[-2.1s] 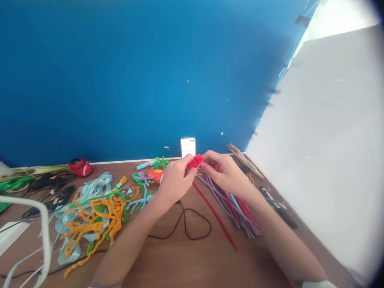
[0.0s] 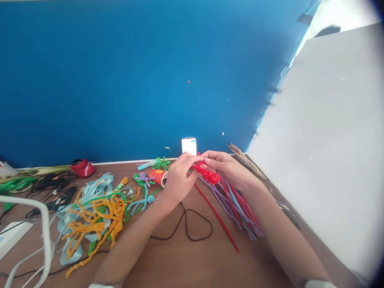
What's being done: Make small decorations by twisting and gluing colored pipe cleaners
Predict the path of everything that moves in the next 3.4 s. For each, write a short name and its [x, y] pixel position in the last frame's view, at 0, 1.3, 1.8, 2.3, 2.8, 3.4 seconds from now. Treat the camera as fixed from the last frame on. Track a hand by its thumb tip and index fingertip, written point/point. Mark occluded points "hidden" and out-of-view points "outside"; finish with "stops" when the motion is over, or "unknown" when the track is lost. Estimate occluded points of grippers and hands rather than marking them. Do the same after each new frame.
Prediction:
red coiled pipe cleaner flower: [206, 172] [189, 168] [192, 191] [189, 192] [192, 194] [189, 190]
left hand: [202, 165]/[204, 163] [193, 172]/[193, 175] [193, 193]/[194, 196] [191, 191]/[192, 194] [194, 194]/[193, 202] [193, 191]/[192, 199]
right hand: [203, 160]/[201, 163] [193, 178]/[194, 177] [196, 194]/[196, 200] [196, 190]/[193, 187] [196, 194]/[194, 192] [201, 188]/[201, 190]

